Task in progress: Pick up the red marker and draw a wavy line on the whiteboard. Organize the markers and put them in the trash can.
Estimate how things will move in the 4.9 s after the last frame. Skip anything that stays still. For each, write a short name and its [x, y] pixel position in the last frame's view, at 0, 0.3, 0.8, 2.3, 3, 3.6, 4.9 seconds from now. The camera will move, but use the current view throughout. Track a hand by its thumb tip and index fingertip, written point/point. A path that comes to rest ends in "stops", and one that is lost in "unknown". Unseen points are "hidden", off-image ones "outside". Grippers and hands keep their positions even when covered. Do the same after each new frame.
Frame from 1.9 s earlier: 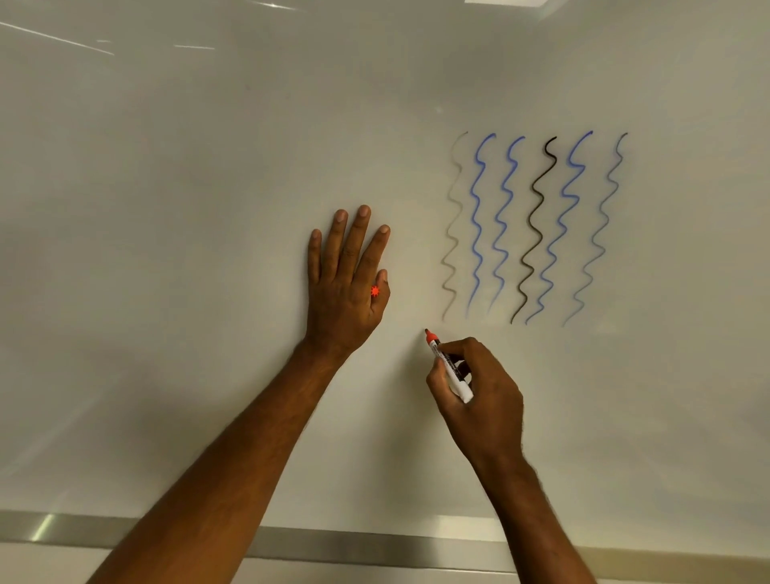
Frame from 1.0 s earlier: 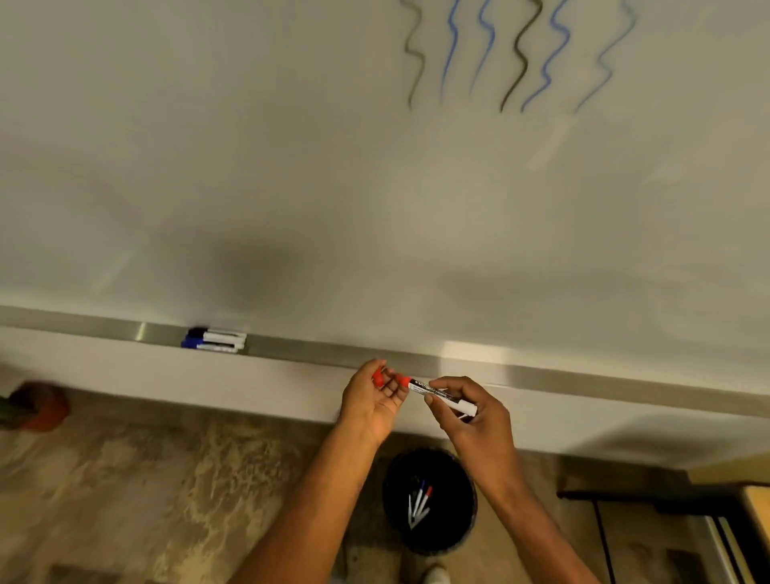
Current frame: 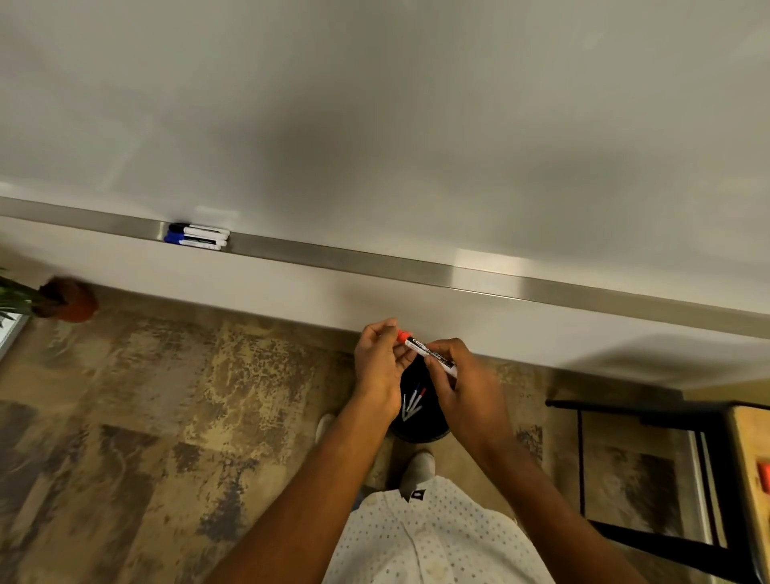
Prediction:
red marker: [428, 354] [426, 359] [422, 379] stops
red marker cap: [402, 336] [403, 341] [398, 358] [428, 383] stops
left hand: [395, 326]/[398, 324] [399, 330]/[402, 329] [409, 355]/[405, 347] [409, 405]/[406, 391] [346, 367]/[341, 348] [231, 309]/[224, 292] [191, 249]/[185, 224]
right hand: [430, 356]/[426, 346] [432, 359]/[429, 355] [432, 375]/[431, 374] [432, 415]/[439, 417] [375, 366]/[384, 358] [253, 295]/[258, 289] [210, 250]/[215, 233]

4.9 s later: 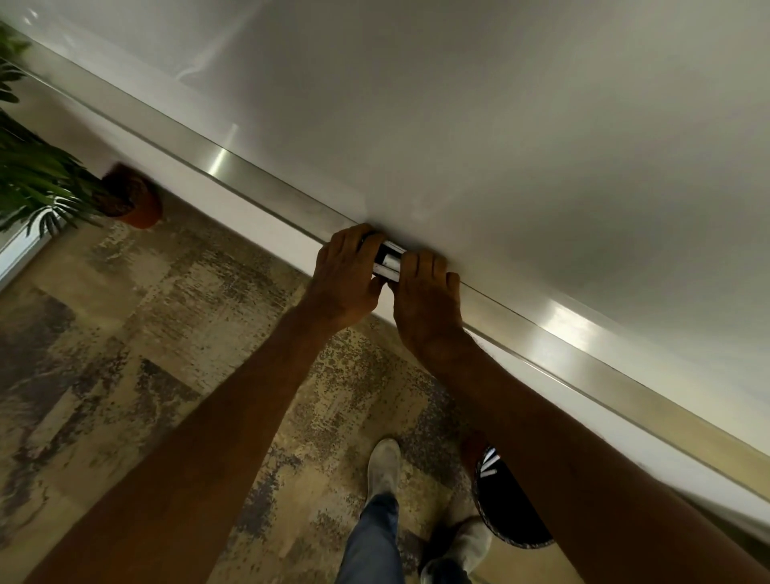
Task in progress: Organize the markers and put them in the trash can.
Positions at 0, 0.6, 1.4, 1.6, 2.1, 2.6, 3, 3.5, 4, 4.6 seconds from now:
bunch of blue and black markers: [383, 258] [387, 264] [414, 282] [423, 287] [470, 310] [585, 374] [608, 387] [608, 389] [613, 390] [616, 393]
bunch of blue and black markers: [392, 261] [420, 281] [511, 330] [525, 335] [593, 361] [701, 442] [725, 454] [738, 456] [734, 456] [741, 464]
left hand: [379, 282]/[380, 238] [392, 291]/[394, 248] [392, 311]/[406, 271] [388, 304]/[409, 277] [445, 313]/[466, 289] [559, 383]/[583, 358] [604, 411]/[604, 373] [625, 406]/[608, 375] [639, 425]/[612, 375] [619, 404]/[590, 361]
right hand: [399, 287]/[415, 265] [442, 296]/[448, 280] [519, 357]/[529, 335] [537, 361]/[543, 342] [588, 380]/[597, 366] [728, 487]/[722, 452] [750, 491]/[740, 457] [745, 476]/[740, 446] [736, 478]/[748, 448] outside

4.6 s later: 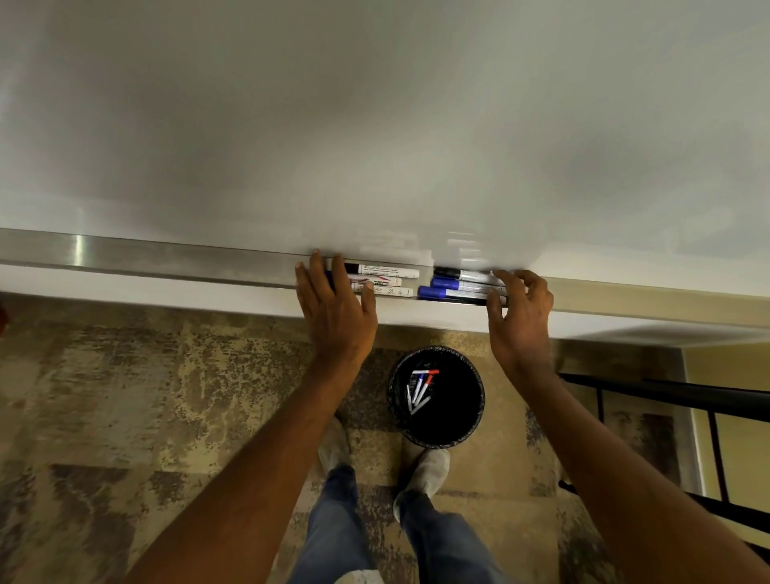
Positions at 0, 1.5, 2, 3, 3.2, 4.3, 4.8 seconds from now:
bunch of blue and black markers: [368, 279] [375, 276] [378, 277] [379, 276] [379, 277] [368, 263] [368, 263]
left hand: [368, 286]/[335, 263] [372, 290]/[357, 264] [373, 291]/[361, 264] [370, 292]/[364, 262] [368, 292]/[365, 261] [410, 339]/[396, 298] [500, 400]/[490, 347]
right hand: [495, 292]/[495, 272] [505, 302]/[478, 269] [501, 303]/[481, 271] [472, 288]/[478, 272] [470, 289]/[476, 271] [518, 338]/[534, 310] [601, 402]/[625, 365]

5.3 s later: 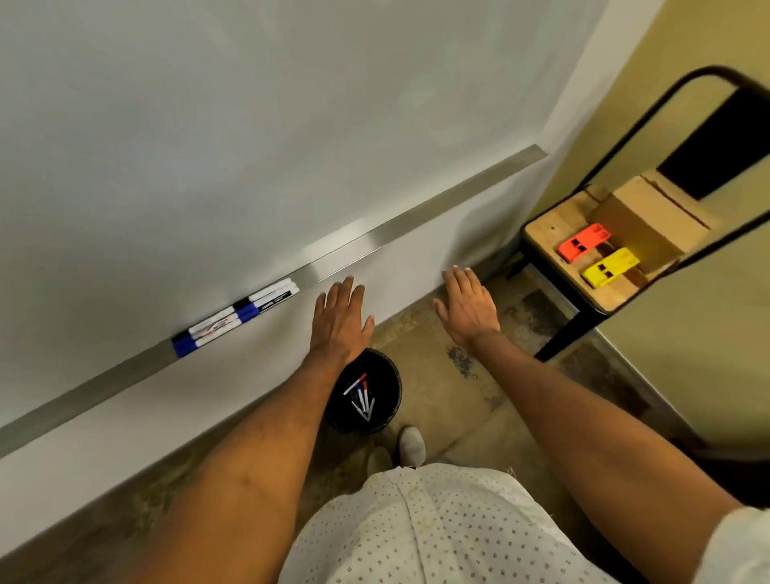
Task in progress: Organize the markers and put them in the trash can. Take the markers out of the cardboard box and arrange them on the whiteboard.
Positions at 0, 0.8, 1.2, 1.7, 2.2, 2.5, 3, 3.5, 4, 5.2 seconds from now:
cardboard box: [650, 224] [650, 224] [650, 224] [650, 224] [656, 217] [660, 213] [658, 215] [653, 221] [657, 216] [668, 207]
left hand: [369, 317]/[357, 287] [560, 260]/[556, 230] [636, 240]/[627, 212] [652, 210]/[646, 184] [650, 192]/[643, 174] [648, 175]/[642, 167] [638, 176]/[636, 183] [656, 206]/[645, 174] [652, 205]/[658, 158] [617, 186]/[631, 178]
right hand: [438, 301]/[449, 273] [621, 276]/[639, 261] [697, 251]/[717, 240] [700, 233]/[721, 228] [694, 223]/[716, 223] [721, 215]/[733, 223] [686, 236]/[701, 232] [658, 249]/[694, 242] [658, 248]/[695, 239] [670, 224]/[675, 223]

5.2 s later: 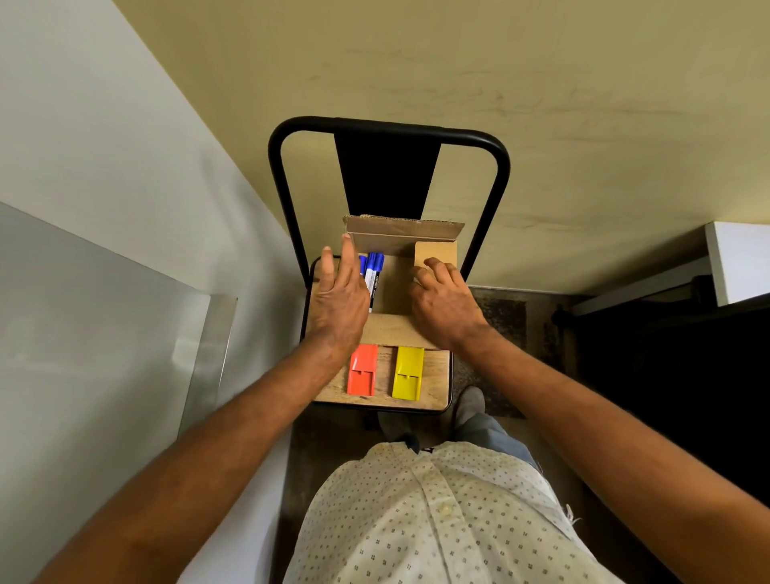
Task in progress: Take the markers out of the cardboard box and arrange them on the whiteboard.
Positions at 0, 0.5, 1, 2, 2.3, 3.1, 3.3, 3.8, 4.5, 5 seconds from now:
cardboard box: [398, 279] [398, 278] [399, 281] [403, 278] [383, 284] stops
blue-capped marker: [361, 275] [361, 275] [361, 275] [361, 275] [361, 275] [366, 289] [370, 289] [377, 292] [363, 290] [358, 371]
pair of blue-capped markers: [372, 279] [372, 279] [372, 279] [372, 279] [372, 279] [377, 283] [378, 285] [387, 286] [396, 289] [405, 358]
left hand: [333, 310]/[337, 288] [348, 313]/[347, 288] [370, 291]/[365, 281] [363, 280]/[357, 266] [364, 282]/[360, 272] [365, 285]/[373, 279] [368, 284]/[373, 276] [371, 272]/[381, 266] [360, 277]/[368, 277] [351, 362]/[361, 357]
right hand: [416, 307]/[419, 291] [407, 308]/[415, 298] [441, 293]/[442, 275] [403, 252]/[409, 235] [391, 259]/[394, 250] [374, 276]/[376, 272] [375, 278]/[376, 276] [378, 263]/[372, 267] [387, 267]/[379, 277] [382, 334]/[376, 342]

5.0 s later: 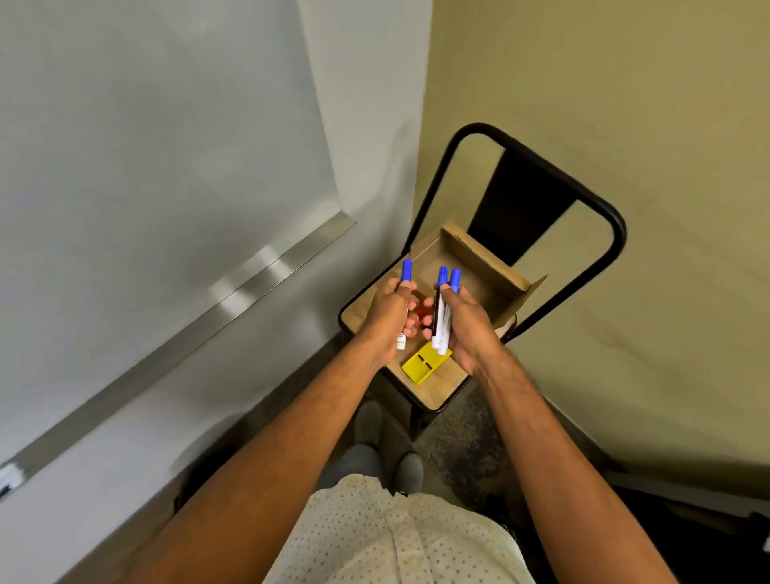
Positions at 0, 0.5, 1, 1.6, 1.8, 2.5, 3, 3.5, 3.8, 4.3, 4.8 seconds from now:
blue-capped marker: [404, 305] [267, 365] [103, 449] [52, 456] [53, 452] [60, 438] [65, 439] [73, 433] [75, 434] [67, 441] [67, 441]
pair of blue-capped markers: [445, 311] [310, 353] [110, 423] [2, 443] [3, 450] [22, 439] [24, 438] [33, 436] stops
left hand: [407, 289]/[416, 291] [254, 355]/[264, 350] [73, 443]/[84, 432] [42, 462]/[51, 458] [40, 456]/[54, 453] [50, 442]/[52, 447] [48, 445]/[57, 445] [81, 459]/[54, 430] [67, 467]/[37, 444] [30, 490]/outside [31, 490]/outside
right hand: [441, 288]/[433, 290] [307, 347]/[293, 342] [123, 417]/[117, 402] [46, 430]/[22, 428] [40, 439]/[22, 431] [61, 428]/[45, 423] [74, 424]/[66, 418] [91, 419]/[74, 417] [102, 412]/[78, 401] stops

